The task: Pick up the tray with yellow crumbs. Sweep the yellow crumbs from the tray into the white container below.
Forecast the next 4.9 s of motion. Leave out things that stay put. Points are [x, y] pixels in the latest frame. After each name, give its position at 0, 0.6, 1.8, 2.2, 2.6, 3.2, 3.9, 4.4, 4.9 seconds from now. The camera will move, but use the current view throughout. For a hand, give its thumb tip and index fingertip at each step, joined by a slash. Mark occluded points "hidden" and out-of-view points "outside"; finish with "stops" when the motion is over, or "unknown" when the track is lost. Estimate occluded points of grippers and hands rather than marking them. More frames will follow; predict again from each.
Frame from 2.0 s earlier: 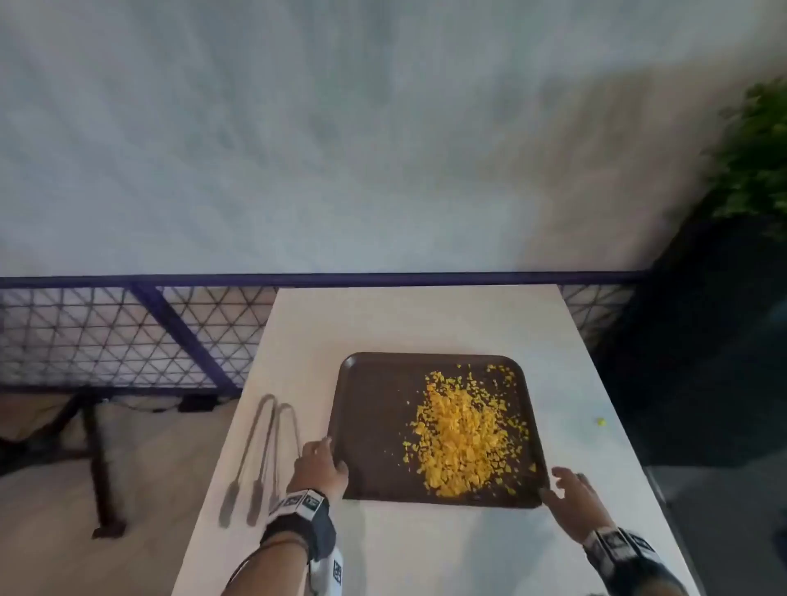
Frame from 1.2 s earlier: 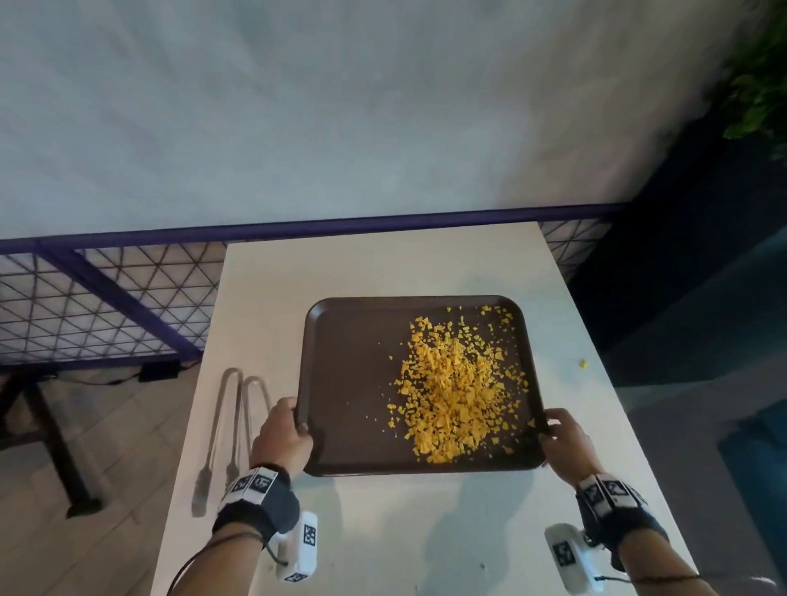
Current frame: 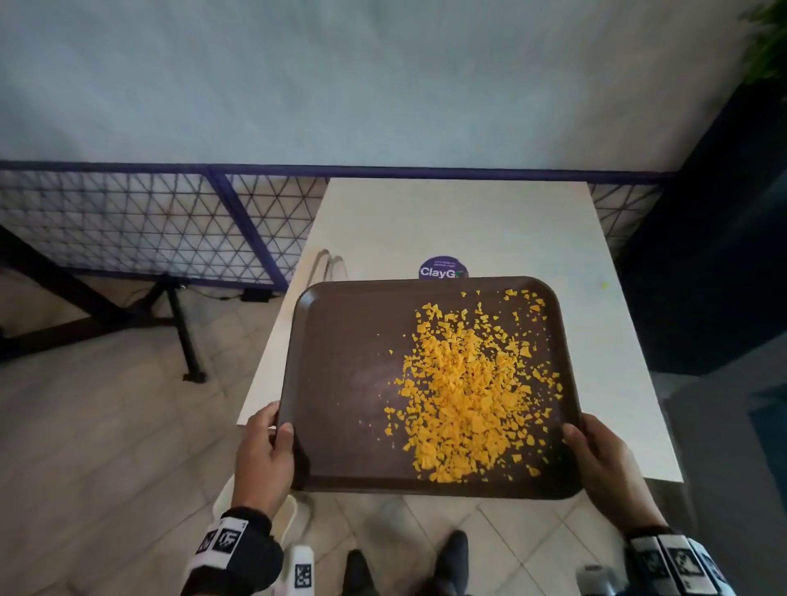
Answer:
brown plastic tray: [428, 386] [320, 498] [314, 545] [324, 500] [328, 493] [335, 493] [329, 494] [331, 493] [335, 492]
pile of yellow crumbs: [470, 393] [361, 501] [337, 548] [342, 503] [346, 497] [346, 496] [339, 489] [338, 489] [337, 481]
left hand: [285, 425]/[285, 405] [176, 523]/[178, 502] [214, 565]/[214, 552] [238, 524]/[239, 513] [252, 510]/[253, 501] [369, 570]/[374, 540] [356, 570]/[362, 540] [341, 550]/[347, 524] [321, 533]/[320, 505]
right hand: [567, 430]/[557, 434] [457, 544]/[442, 548] [390, 561]/[394, 562] [394, 512]/[385, 509] [394, 502]/[385, 503] [390, 506]/[384, 509] [382, 503]/[374, 509] [385, 501]/[377, 507] [388, 501]/[379, 509]

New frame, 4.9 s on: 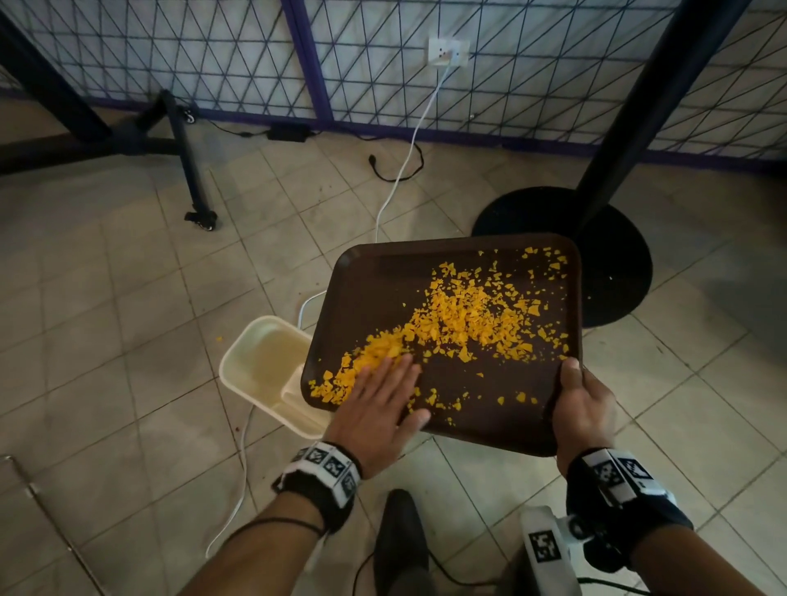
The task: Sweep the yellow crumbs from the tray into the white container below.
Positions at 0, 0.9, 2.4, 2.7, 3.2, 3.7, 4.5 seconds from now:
brown plastic tray: [450, 340] [430, 340] [427, 341] [440, 336] [432, 336] stops
pile of yellow crumbs: [453, 324] [421, 328] [420, 327] [428, 320] [414, 322] [398, 332] [368, 350]
left hand: [425, 409]/[415, 365] [490, 458]/[485, 403] [513, 410]/[518, 357] [408, 398]/[396, 358] [421, 420]/[408, 375] [521, 380]/[524, 334] [509, 350]/[507, 308]
right hand: [571, 359]/[550, 372] [548, 352]/[527, 370] [544, 354]/[519, 366] [559, 352]/[536, 370] [551, 350]/[528, 368] [539, 352]/[515, 367] [549, 353]/[526, 366]

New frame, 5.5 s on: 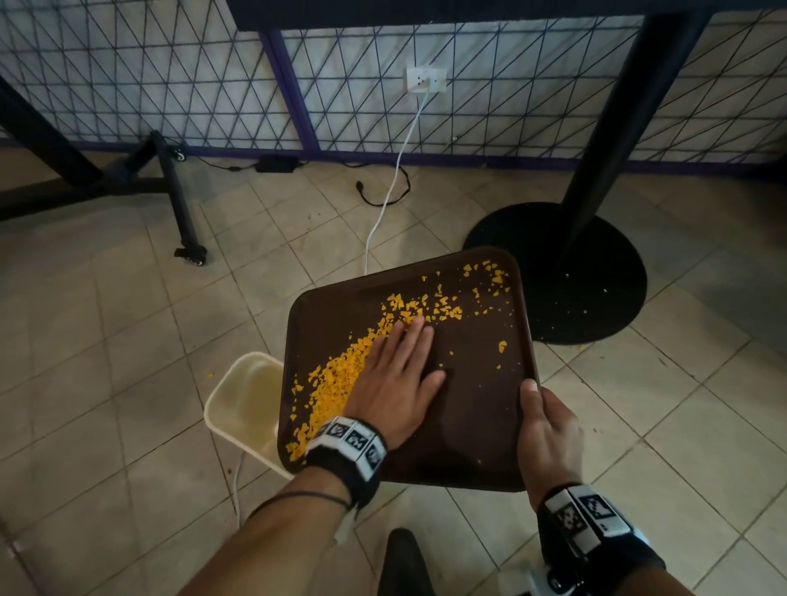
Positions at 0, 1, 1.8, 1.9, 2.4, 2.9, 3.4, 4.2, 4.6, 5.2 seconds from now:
pile of yellow crumbs: [338, 381] [337, 384] [335, 383] [326, 380] [323, 372] [333, 394] [333, 394] [330, 390] [328, 389] [319, 388]
left hand: [438, 372]/[426, 328] [495, 312]/[481, 273] [453, 354]/[441, 314] [431, 350]/[416, 313] [430, 334]/[410, 300] [466, 363]/[451, 320] [512, 330]/[503, 289] [418, 422]/[405, 375] [462, 356]/[444, 312] [465, 329]/[442, 288]

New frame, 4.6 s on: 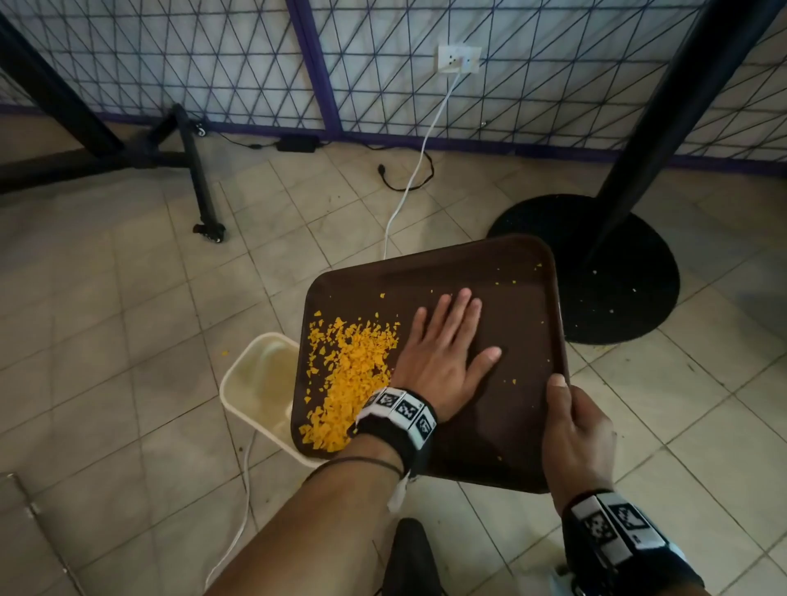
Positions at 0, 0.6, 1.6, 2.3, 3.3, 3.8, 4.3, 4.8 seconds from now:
pile of yellow crumbs: [348, 375] [339, 373] [352, 386] [355, 395] [314, 398] [336, 400] [337, 403] [316, 398]
left hand: [491, 350]/[472, 303] [496, 321]/[472, 277] [332, 384]/[316, 359] [344, 365]/[326, 339] [410, 392]/[381, 353] [532, 310]/[516, 267] [479, 373]/[463, 325] [408, 414]/[381, 368]

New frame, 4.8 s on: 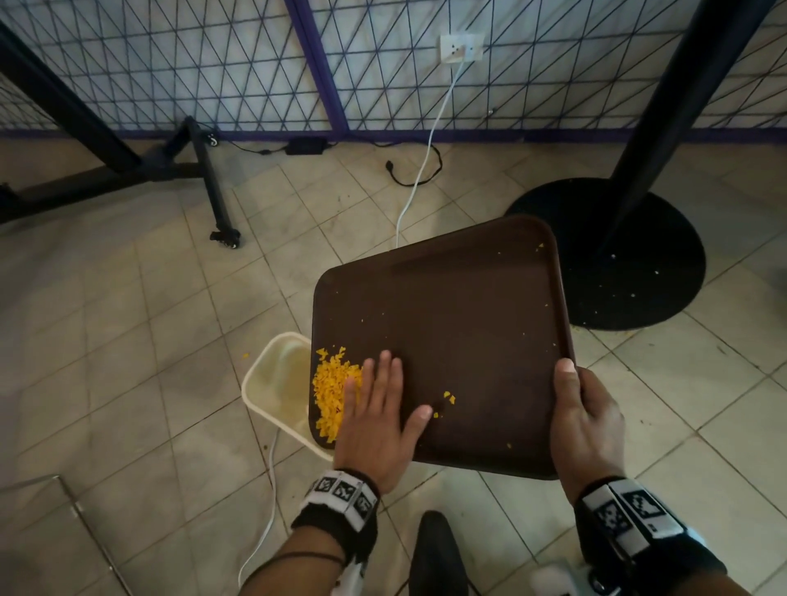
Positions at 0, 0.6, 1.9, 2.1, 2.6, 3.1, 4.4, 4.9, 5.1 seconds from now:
brown plastic tray: [440, 350] [436, 347] [435, 341] [434, 341] [435, 341] [434, 341] [439, 335] stops
pile of yellow crumbs: [332, 393] [363, 404] [361, 406] [319, 403] [321, 409] [321, 414] [329, 397] [330, 405] [344, 447]
left hand: [423, 406]/[395, 362] [373, 385]/[352, 348] [362, 380]/[342, 349] [390, 398]/[369, 360] [407, 423]/[388, 378] [427, 424]/[412, 375] [337, 408]/[332, 375] [354, 415]/[338, 391] [352, 384]/[337, 361]

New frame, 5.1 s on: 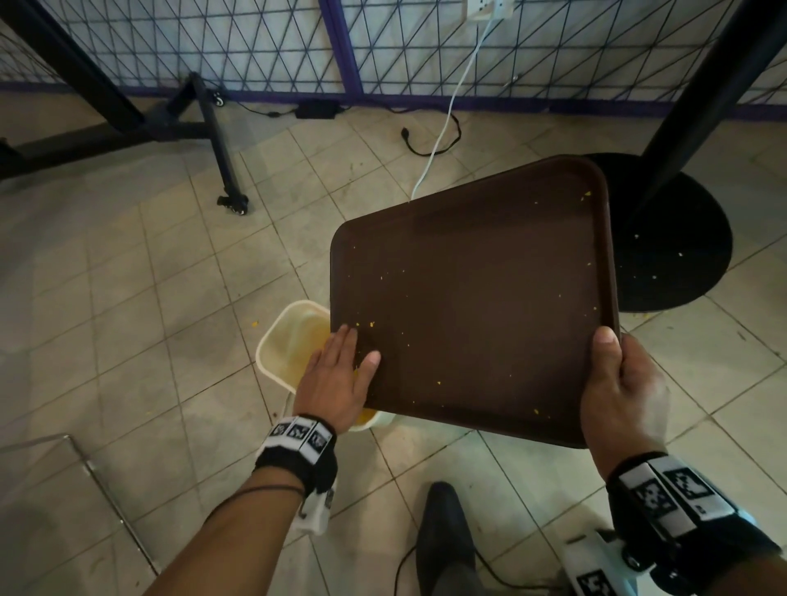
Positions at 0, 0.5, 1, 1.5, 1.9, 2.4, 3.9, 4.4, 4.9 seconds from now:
pile of yellow crumbs: [362, 417] [362, 417] [326, 381] [330, 372] [350, 403] stops
left hand: [372, 355]/[355, 331] [380, 387]/[357, 356] [377, 399]/[355, 369] [376, 382]/[351, 356] [495, 431]/[471, 373] [468, 428]/[442, 372] [361, 356]/[347, 328] [396, 407]/[381, 370] [364, 369]/[350, 342]

